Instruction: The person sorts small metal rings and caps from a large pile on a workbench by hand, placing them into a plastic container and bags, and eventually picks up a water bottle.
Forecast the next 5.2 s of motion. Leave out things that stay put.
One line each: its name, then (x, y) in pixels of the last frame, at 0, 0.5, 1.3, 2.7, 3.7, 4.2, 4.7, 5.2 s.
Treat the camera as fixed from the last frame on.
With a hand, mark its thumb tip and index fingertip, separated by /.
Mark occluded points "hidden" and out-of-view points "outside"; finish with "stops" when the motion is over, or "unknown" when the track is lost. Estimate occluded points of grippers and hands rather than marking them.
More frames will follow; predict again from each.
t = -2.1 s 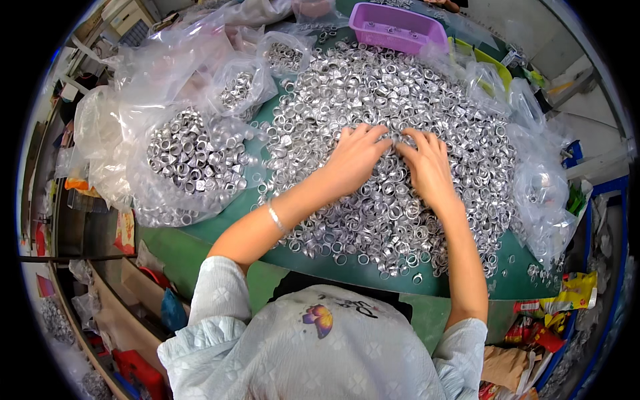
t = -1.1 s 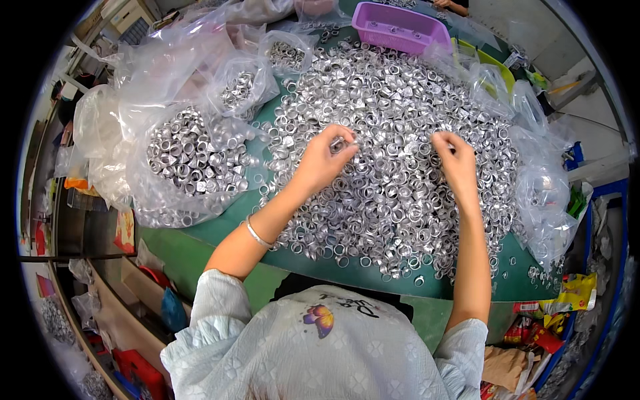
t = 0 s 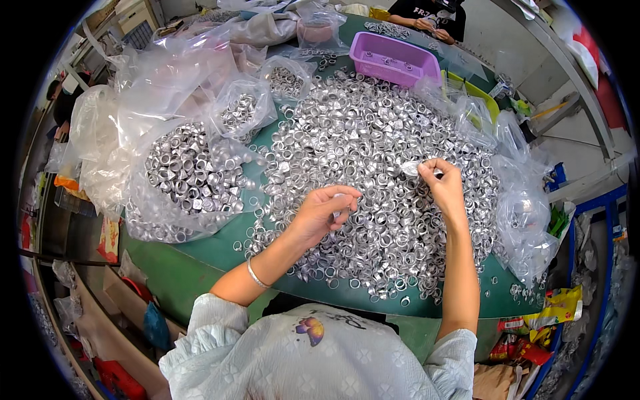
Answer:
flat silver metal piece: (410, 168) (399, 196) (402, 198) (410, 210) (487, 263) (507, 279) stops
left hand: (349, 197)/(358, 195) (388, 199)/(394, 203) (394, 205)/(399, 213) (406, 222)/(404, 234) (385, 228)/(392, 233) (409, 199)/(414, 194) (450, 174)/(458, 169) (441, 165)/(447, 157)
right hand: (419, 167)/(423, 173) (410, 192)/(409, 198) (413, 199)/(407, 201) (420, 214)/(415, 217) (499, 270)/(493, 273) (481, 222)/(482, 217) (484, 214)/(486, 209) (481, 213)/(484, 217)

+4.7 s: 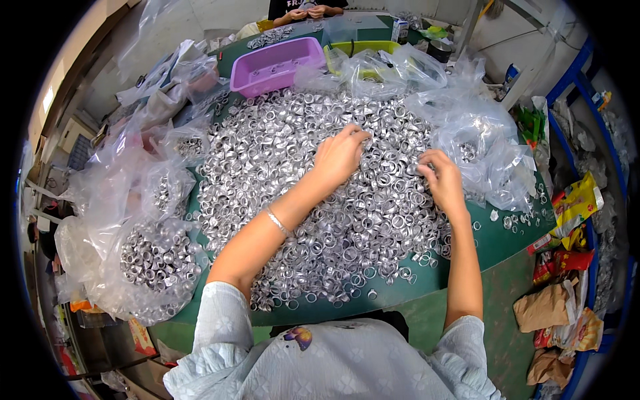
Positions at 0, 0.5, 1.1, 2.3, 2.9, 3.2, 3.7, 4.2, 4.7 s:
handful of silver rings: hidden hidden hidden hidden (354, 132) (317, 194) (318, 329) (297, 324) (124, 245)
handful of silver rings: hidden hidden hidden (452, 161) (426, 205) (408, 230) (375, 275) hidden hidden
left hand: (359, 146)/(366, 136) (349, 141)/(354, 129) (346, 140)/(348, 136) (389, 138)/(389, 125) (365, 111)/(366, 113) (317, 182)/(332, 161) (321, 311)/(335, 313) (301, 296)/(314, 295) (126, 236)/(121, 235)
right hand: (422, 165)/(421, 159) (421, 164)/(428, 166) (414, 168)/(424, 158) (451, 152)/(438, 154) (427, 166)/(432, 161) (428, 169)/(431, 165) (370, 259)/(359, 253) (312, 329)/(302, 313) (322, 294)/(317, 292)

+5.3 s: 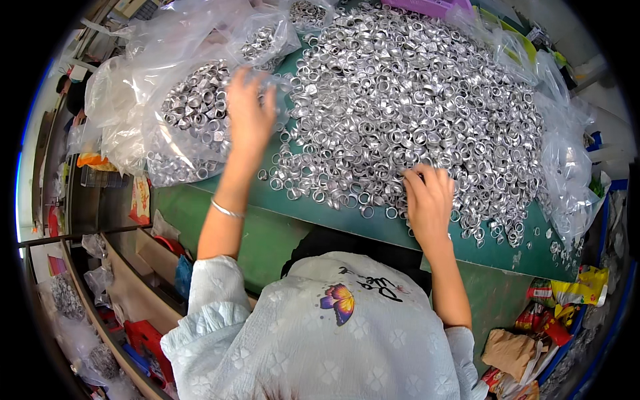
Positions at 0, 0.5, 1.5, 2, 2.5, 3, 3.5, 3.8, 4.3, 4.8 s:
handful of silver rings: hidden hidden (361, 156) (365, 152) (370, 148) (389, 173) (406, 195) (395, 176) (375, 143) (358, 134)
handful of silver rings: hidden hidden hidden hidden hidden hidden (469, 196) (470, 190) (472, 180) (474, 169)
left hand: (271, 89)/(265, 73) (384, 157)/(390, 145) (374, 136)/(367, 152) (391, 144)/(394, 128) (369, 133)/(386, 140) (425, 192)/(423, 180) (417, 189)/(422, 195) (395, 162)/(398, 158) (383, 124)/(397, 135) (378, 131)/(373, 117)
right hand: (408, 182)/(408, 174) (418, 181)/(420, 178) (435, 189)/(438, 185) (413, 207)/(419, 195) (440, 205)/(445, 191) (464, 205)/(471, 202) (482, 198)/(471, 181) (426, 173)/(432, 165) (444, 171)/(446, 159) (479, 156)/(475, 167)

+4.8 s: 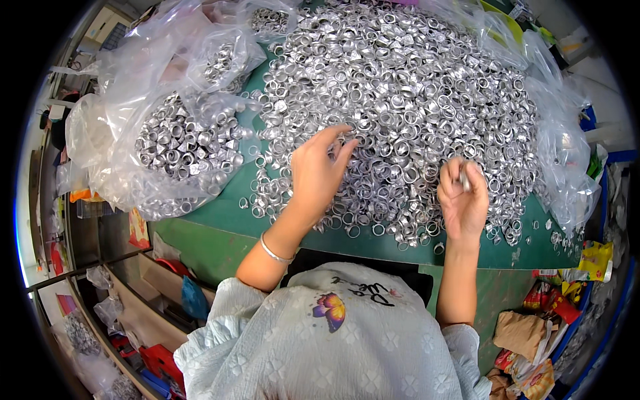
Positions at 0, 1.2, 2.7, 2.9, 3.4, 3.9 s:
handful of silver rings: (334, 152) (336, 150) (331, 151) (326, 145) (314, 132) hidden
handful of silver rings: (464, 178) hidden (427, 145) (422, 140) (414, 127) (406, 116)
left hand: (355, 146)/(349, 130) (344, 121)/(340, 135) (339, 129)/(354, 120) (352, 124)/(345, 116) (323, 112)/(332, 102) (346, 133)/(351, 124)
right hand: (468, 163)/(465, 176) (390, 123)/(399, 122) (428, 115)/(422, 144) (423, 112)/(414, 130) (388, 104)/(389, 94) (410, 92)/(399, 92)

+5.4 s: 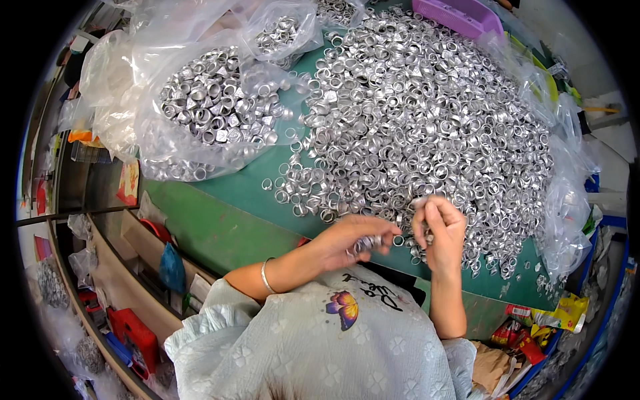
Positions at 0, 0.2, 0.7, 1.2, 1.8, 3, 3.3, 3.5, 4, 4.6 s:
handful of silver rings: (365, 245) (367, 265) (355, 216) (340, 162) hidden hidden hidden hidden hidden hidden
handful of silver rings: (424, 222) (428, 220) (436, 214) (444, 208) hidden hidden hidden hidden (566, 220) (563, 209)
left hand: (385, 223)/(394, 231) (383, 236)/(394, 243) (348, 176)/(347, 162) (352, 166)/(353, 153) (334, 176)/(342, 174) (452, 233)/(468, 203) (498, 255)/(512, 223) (516, 264)/(534, 236) (497, 218)/(503, 191) (378, 205)/(390, 198)
right hand: (424, 205)/(414, 209) (371, 251)/(373, 247) (371, 182)/(369, 171) (458, 194)/(448, 188) (385, 199)/(381, 185) (454, 213)/(446, 192) (510, 246)/(504, 215) (516, 246)/(512, 226) (577, 216)/(573, 207) (565, 209)/(571, 203)

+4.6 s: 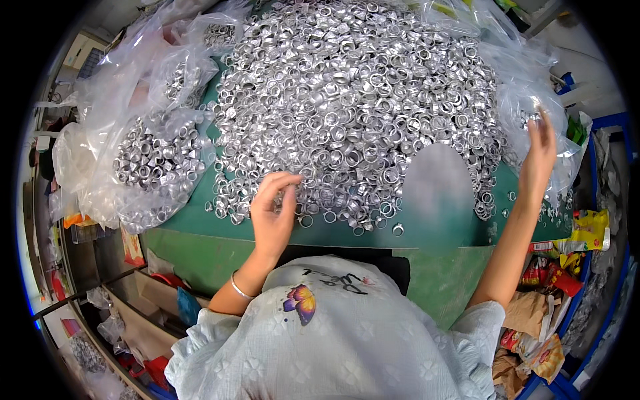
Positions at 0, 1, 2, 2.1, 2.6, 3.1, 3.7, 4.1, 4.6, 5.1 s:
silver ring: hidden hidden (386, 170) (387, 176) (535, 78) hidden hidden hidden hidden hidden
left hand: (292, 189)/(299, 178) (330, 169)/(332, 152) (350, 145)/(357, 110) (354, 149)/(364, 119) (344, 150)/(360, 123) (335, 158)/(353, 137) (424, 118)/(424, 114) (429, 109)/(432, 94) (454, 98)/(458, 82) (470, 116)/(478, 113)
right hand: (529, 119)/(538, 111) (397, 166)/(400, 162) (391, 172)/(388, 161) (394, 177)/(392, 165) (530, 73)/(532, 70) (381, 168)/(395, 137) (460, 115)/(459, 105) (491, 156)/(493, 144) (476, 129)/(483, 134) (510, 166)/(498, 164)

